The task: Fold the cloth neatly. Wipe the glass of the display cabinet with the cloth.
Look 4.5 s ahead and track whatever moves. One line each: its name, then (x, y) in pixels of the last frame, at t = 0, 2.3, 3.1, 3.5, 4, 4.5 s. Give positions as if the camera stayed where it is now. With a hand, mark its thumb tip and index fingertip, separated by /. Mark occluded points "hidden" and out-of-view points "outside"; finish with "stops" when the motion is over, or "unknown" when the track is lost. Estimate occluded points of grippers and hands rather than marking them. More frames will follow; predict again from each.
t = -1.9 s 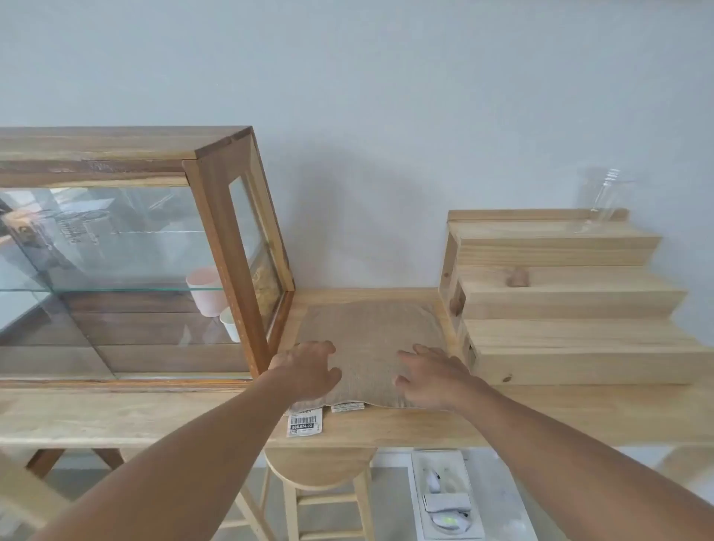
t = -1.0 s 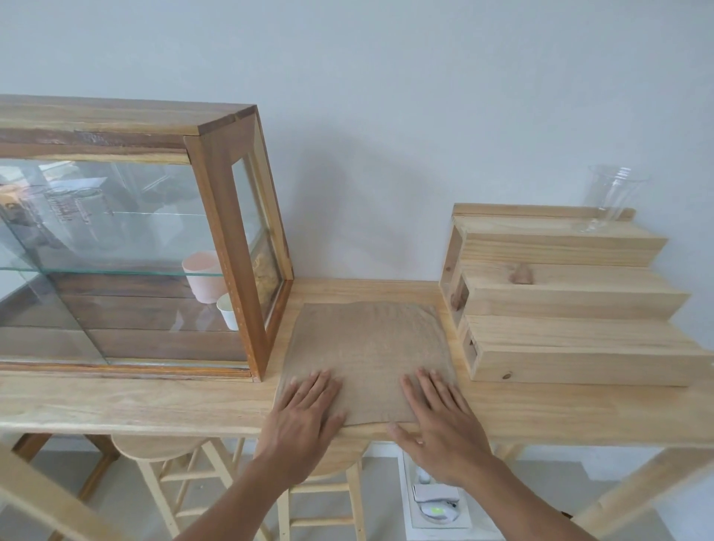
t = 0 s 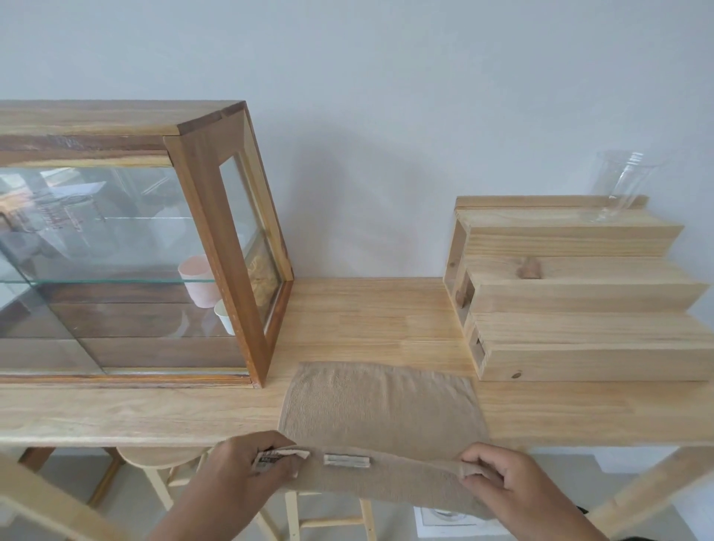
beige cloth: (383, 435) hidden (121, 245) (104, 233) (159, 318) (131, 264)

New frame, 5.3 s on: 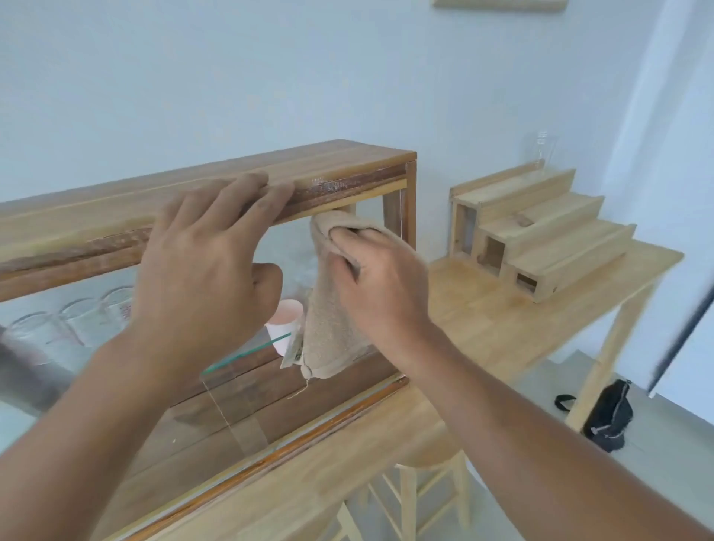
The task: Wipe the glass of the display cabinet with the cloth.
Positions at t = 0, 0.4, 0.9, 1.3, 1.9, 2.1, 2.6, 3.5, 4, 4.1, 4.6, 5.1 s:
beige cloth: (331, 301) (383, 313) (308, 311) (377, 369) (302, 320) (330, 304) (389, 400) (305, 321) (203, 361) (197, 351) (375, 282) (239, 395)
left hand: (250, 260)/(274, 184) (257, 261)/(272, 191) (251, 264)/(273, 194) (268, 272)/(277, 190) (275, 265)/(278, 185) (266, 267)/(277, 186) (269, 266)/(280, 185) (42, 341)/(58, 231) (41, 327)/(38, 232) (42, 328)/(42, 232) (48, 325)/(41, 235) (55, 324)/(42, 234)
right hand: (344, 251)/(331, 248) (392, 269)/(388, 268) (325, 260)/(315, 244) (393, 332)/(392, 333) (306, 264)/(305, 276) (344, 249)/(356, 265) (394, 366)/(395, 384) (320, 272)/(325, 293) (212, 316)/(195, 307) (208, 304)/(193, 296) (383, 214)/(390, 224) (256, 353)/(265, 368)

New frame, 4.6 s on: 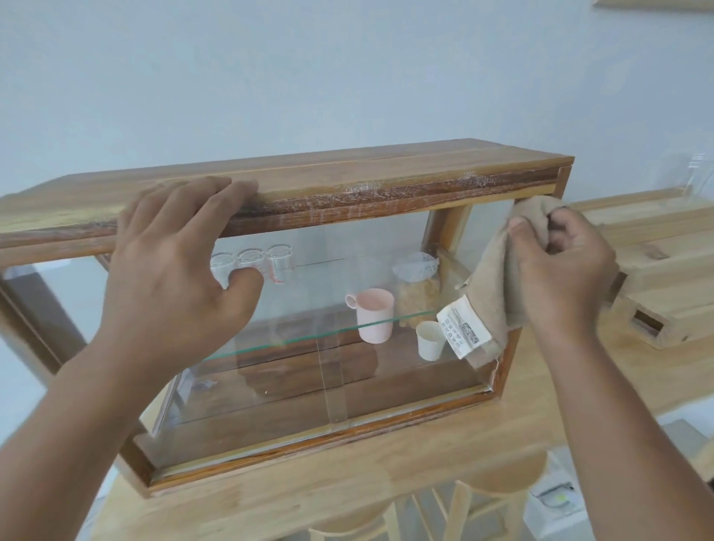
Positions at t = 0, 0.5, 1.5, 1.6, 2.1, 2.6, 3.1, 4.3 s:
beige cloth: (499, 284) (349, 363) (452, 393) (435, 396) (330, 362) (340, 425) (308, 304) (247, 440)
left hand: (237, 265)/(243, 190) (243, 265)/(244, 190) (245, 260)/(244, 187) (244, 260)/(243, 187) (242, 263)/(241, 188) (235, 269)/(242, 194) outside outside
right hand: (524, 217)/(528, 229) (367, 329)/(376, 345) (423, 414)/(433, 419) (403, 413)/(416, 422) (344, 322)/(356, 339) (343, 410)/(356, 425) (331, 251)/(336, 271) (263, 419)/(260, 431)

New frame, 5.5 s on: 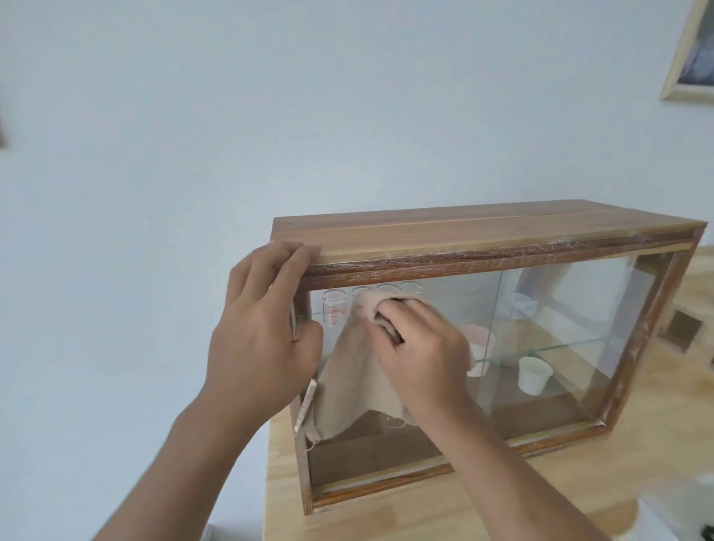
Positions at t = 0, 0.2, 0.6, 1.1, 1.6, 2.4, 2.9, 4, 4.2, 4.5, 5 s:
beige cloth: (355, 363) (448, 340) (308, 389) (322, 474) (373, 441) (454, 452) (346, 509) (331, 530) (387, 523) (467, 505) (368, 532)
left hand: (292, 324)/(304, 251) (293, 325)/(305, 252) (288, 321)/(306, 250) (294, 327)/(306, 250) (297, 328)/(305, 249) (305, 328)/(307, 251) (303, 325)/(312, 243) outside/(315, 514) outside/(315, 540) stops
right hand: (385, 310)/(385, 327) (472, 280)/(486, 313) (317, 319)/(304, 312) (329, 446)/(333, 458) (386, 398)/(391, 413) (419, 454)/(439, 479) (357, 481)/(370, 488) (330, 505)/(333, 497) (395, 489)/(399, 482) (482, 474)/(491, 481) (381, 503)/(378, 501)

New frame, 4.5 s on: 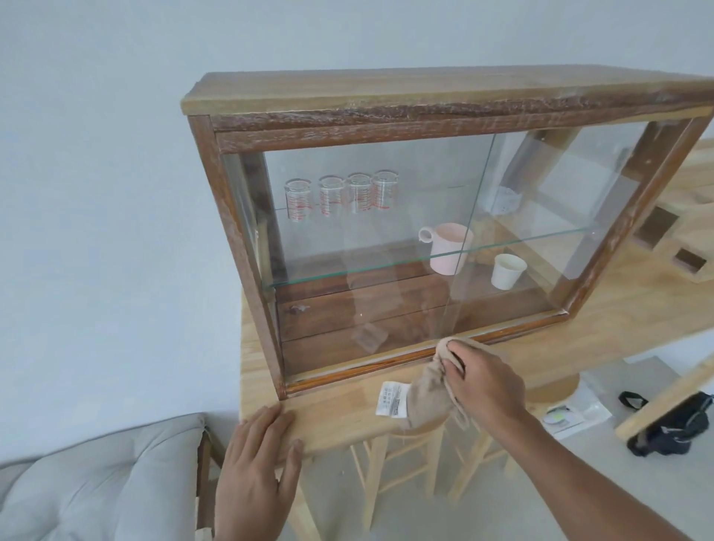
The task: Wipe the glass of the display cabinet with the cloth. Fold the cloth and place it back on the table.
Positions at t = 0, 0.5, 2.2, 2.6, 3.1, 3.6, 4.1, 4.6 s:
beige cloth: (433, 385) (339, 411) hidden hidden hidden hidden (611, 355) outside
right hand: (449, 359)/(457, 364) (352, 387)/(348, 386) unknown

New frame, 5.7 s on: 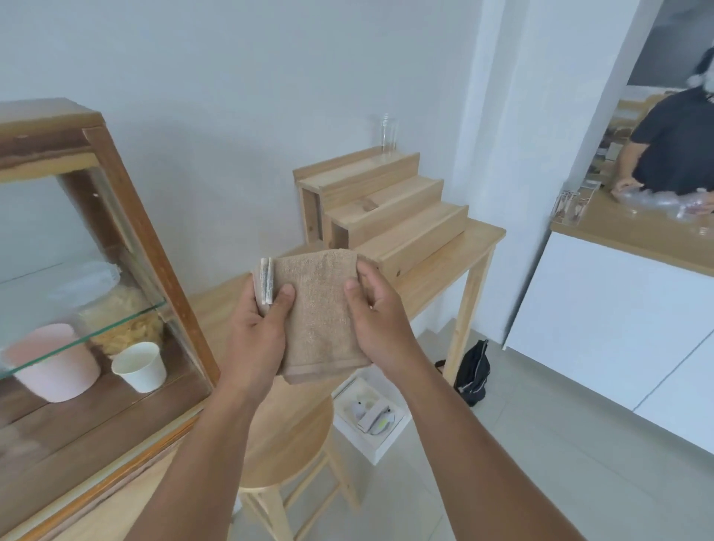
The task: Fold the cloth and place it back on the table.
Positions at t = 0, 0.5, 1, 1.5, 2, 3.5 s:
beige cloth: (319, 315) (290, 280) (289, 294) (297, 288) (301, 290) (292, 298)
left hand: (289, 281)/(288, 268) (277, 267)/(270, 252) (274, 292)/(269, 277) (280, 294)/(255, 288) (314, 291)/(293, 288) (291, 295)/(275, 284)
right hand: (348, 277)/(343, 257) (291, 267)/(304, 245) (290, 275)/(286, 262) (312, 264)/(308, 261) (326, 288)/(321, 283) (297, 288)/(288, 281)

